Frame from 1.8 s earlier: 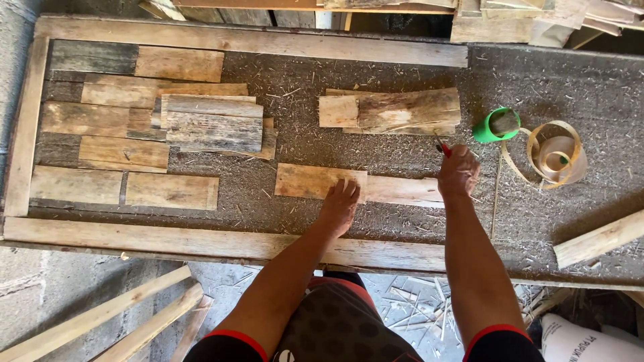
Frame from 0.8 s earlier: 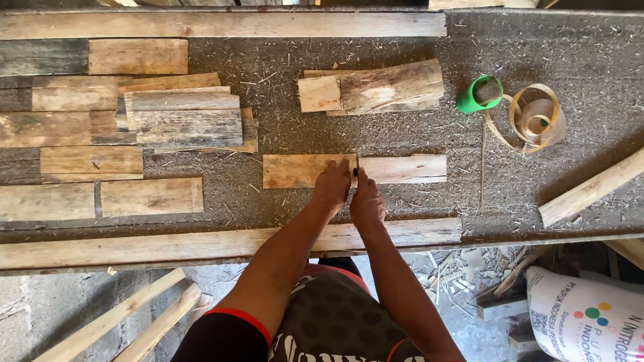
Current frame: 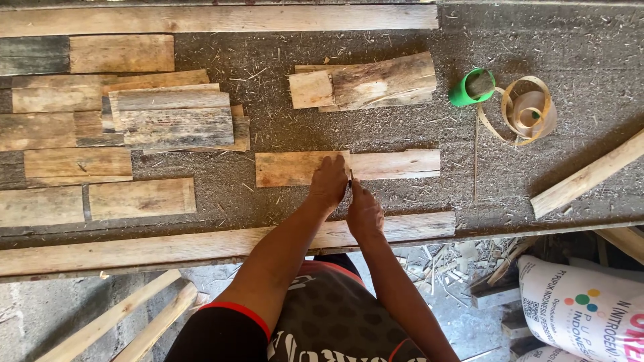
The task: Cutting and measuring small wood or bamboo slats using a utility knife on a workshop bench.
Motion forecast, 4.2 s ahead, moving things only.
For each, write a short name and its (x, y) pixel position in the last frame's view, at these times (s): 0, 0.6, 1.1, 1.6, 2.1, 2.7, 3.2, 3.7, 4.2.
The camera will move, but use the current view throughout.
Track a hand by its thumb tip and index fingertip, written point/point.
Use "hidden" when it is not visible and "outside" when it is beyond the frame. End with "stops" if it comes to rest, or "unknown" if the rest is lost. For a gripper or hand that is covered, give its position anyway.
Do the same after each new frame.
red utility knife: (351, 184) (351, 197) (355, 171) (349, 169) (348, 184) (351, 197) (352, 167) (349, 167) (348, 175)
right hand: (357, 200)/(354, 181) (352, 217)/(355, 193) (360, 184)/(361, 166) (357, 181)/(355, 162) (358, 198)/(349, 180) (353, 218)/(355, 193) (359, 180)/(359, 162) (349, 176)/(351, 163) (356, 184)/(350, 171)

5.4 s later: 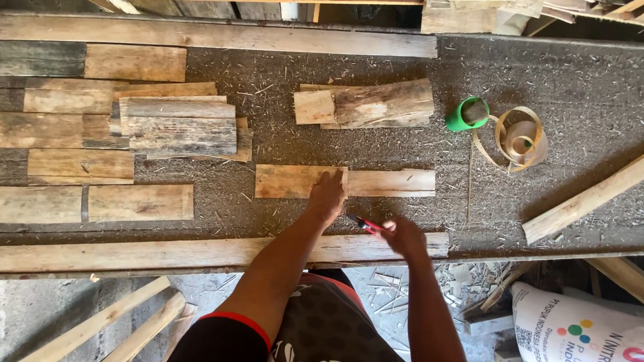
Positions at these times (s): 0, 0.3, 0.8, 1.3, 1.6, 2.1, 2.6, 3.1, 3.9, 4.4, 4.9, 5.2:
tan rectangular template slat: (302, 182) (302, 182) (302, 182) (302, 182) (302, 184) (302, 186) (327, 172) (357, 162) (356, 157) (356, 157) (351, 156) (346, 157)
pale cracked wood slat: (391, 183) (391, 182) (398, 182) (404, 168) stops
plain cream wood slat: hidden hidden hidden hidden hidden hidden (298, 186) (292, 186) (222, 73) outside outside outside
left hand: (340, 197)/(336, 192) (337, 198)/(335, 193) (339, 199)/(336, 192) (335, 198)/(335, 192) (313, 182)/(309, 171) (274, 191)/(253, 177) (272, 190)/(270, 186) (248, 186)/(248, 181) (217, 85)/(222, 89) outside (276, 107)/(275, 104) (304, 144)/(301, 143)
right hand: (382, 231)/(383, 228) (439, 190)/(441, 184) (446, 189)/(445, 190) (457, 189)/(469, 190) (353, 197)/(360, 179) (337, 202)/(341, 167) (374, 183)/(372, 179) (384, 182)/(388, 175) (320, 198)/(324, 183) (321, 200)/(324, 181) (351, 190)/(370, 152) (352, 181)/(360, 148)

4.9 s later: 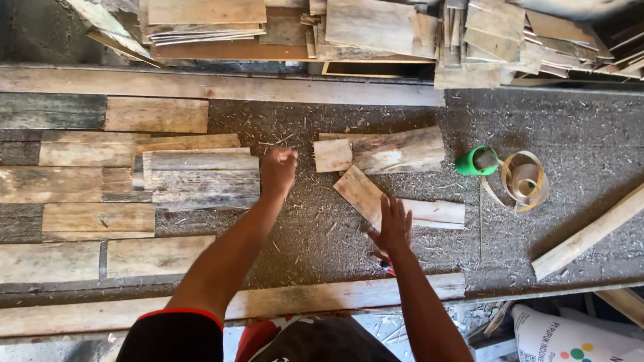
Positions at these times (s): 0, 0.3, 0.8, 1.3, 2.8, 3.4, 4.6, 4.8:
tan rectangular template slat: (368, 199) (364, 201) (436, 216) (426, 215) (346, 212) (355, 230) hidden hidden
pale cracked wood slat: (433, 213) (433, 213) (433, 213) hidden hidden (356, 219) (351, 224) (352, 224)
left hand: (293, 155)/(291, 151) (319, 188)/(315, 186) (360, 214)/(359, 206) (381, 220)/(376, 206) (300, 218)/(295, 214) (300, 222)/(304, 216) (297, 231)/(283, 213) (298, 231)/(288, 213)
right hand: (368, 231)/(386, 194) (370, 224)/(377, 191) (445, 236)/(449, 201) (443, 234)/(447, 196) (390, 213)/(393, 212) (397, 216)/(396, 212) (391, 228)/(392, 223) (391, 227)/(392, 223)

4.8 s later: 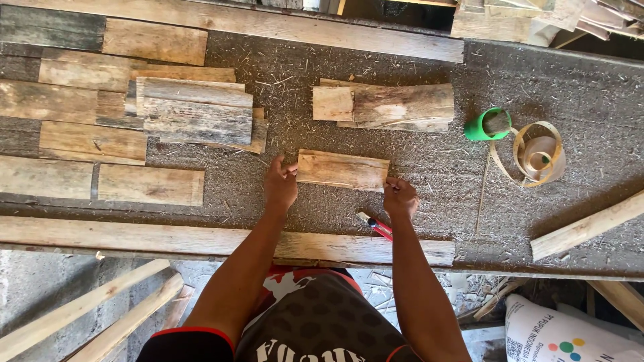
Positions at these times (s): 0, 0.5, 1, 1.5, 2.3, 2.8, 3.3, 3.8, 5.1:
red utility knife: (377, 226) (377, 226) (377, 226) (377, 226) (386, 228) (354, 182) (315, 133) (313, 132) (312, 147)
tan rectangular template slat: hidden (347, 158) (338, 167) (339, 168) (392, 160) stops
pale cracked wood slat: (343, 171) (340, 176) (338, 195) (294, 162) (306, 166) (304, 163) (303, 157) stops
left hand: (289, 173)/(282, 154) (296, 175)/(289, 165) (299, 217)/(304, 211) (293, 203)/(291, 198) (301, 199)/(291, 205) (305, 200)/(308, 160) (308, 202)/(310, 158) (307, 202)/(308, 155) (308, 197)/(308, 157)
right hand: (385, 185)/(388, 182) (388, 183)/(390, 180) (384, 179)/(387, 171) (365, 197)/(364, 154) (387, 240)/(395, 227) (355, 195)/(361, 188) (320, 157)/(319, 127) (320, 159)/(320, 127) (319, 179)/(318, 149)

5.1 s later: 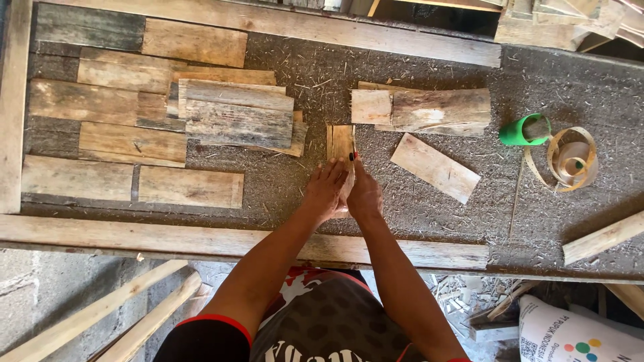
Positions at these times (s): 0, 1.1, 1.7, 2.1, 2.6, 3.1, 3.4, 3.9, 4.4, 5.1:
red utility knife: (354, 158) (399, 200) (415, 206) (415, 206) (415, 206) (415, 206) (415, 206) (405, 194) (426, 204) (462, 223)
pale cracked wood slat: (340, 166) (346, 175) (342, 170) (321, 186) (265, 74) outside outside stops
left hand: (346, 207)/(347, 167) (338, 192)/(327, 168) (330, 206)/(322, 201) (324, 191)/(322, 194) (273, 83)/(271, 88) outside (303, 42)/(291, 32) (310, 183)/(307, 178) (294, 219)/(297, 209) (300, 222)/(296, 209)
right hand: (358, 189)/(358, 159) (396, 213)/(403, 207) (354, 199)/(358, 189) (354, 191)/(349, 192) (356, 207)/(369, 178) (354, 216)/(369, 190) (352, 216)/(368, 190) (393, 198)/(398, 187) (392, 202)/(405, 190) (433, 103)/(427, 80)

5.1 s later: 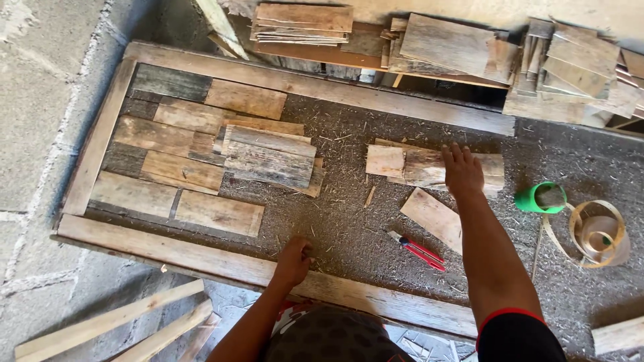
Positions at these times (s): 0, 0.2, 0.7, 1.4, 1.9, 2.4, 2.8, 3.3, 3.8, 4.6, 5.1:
tan rectangular template slat: (436, 218) (436, 218) (436, 218) (436, 218) (436, 218) (436, 218) (436, 218) (444, 222) (446, 226) (461, 224) (368, 217)
dark-stained wood slat: (453, 169) (454, 169) (458, 171) (404, 212) (374, 205) (381, 224) (386, 234) (380, 226) (365, 212) (364, 211) (323, 204)
left hand: (312, 261)/(309, 247) (313, 260)/(309, 247) (315, 258)/(310, 245) (356, 224)/(356, 216) (327, 210)/(330, 208) (334, 216)/(338, 215) (341, 220)/(345, 217) (331, 221)/(335, 219) (319, 215)/(322, 214) stops
right hand: (450, 164)/(445, 144) (457, 173)/(444, 145) (462, 162)/(459, 157) (408, 224)/(409, 218) (441, 246)/(456, 231) (409, 208)/(404, 204) (409, 208)/(397, 211) (461, 220)/(450, 204) (443, 257)/(458, 219) (455, 258)/(486, 233) (377, 231)/(382, 200)

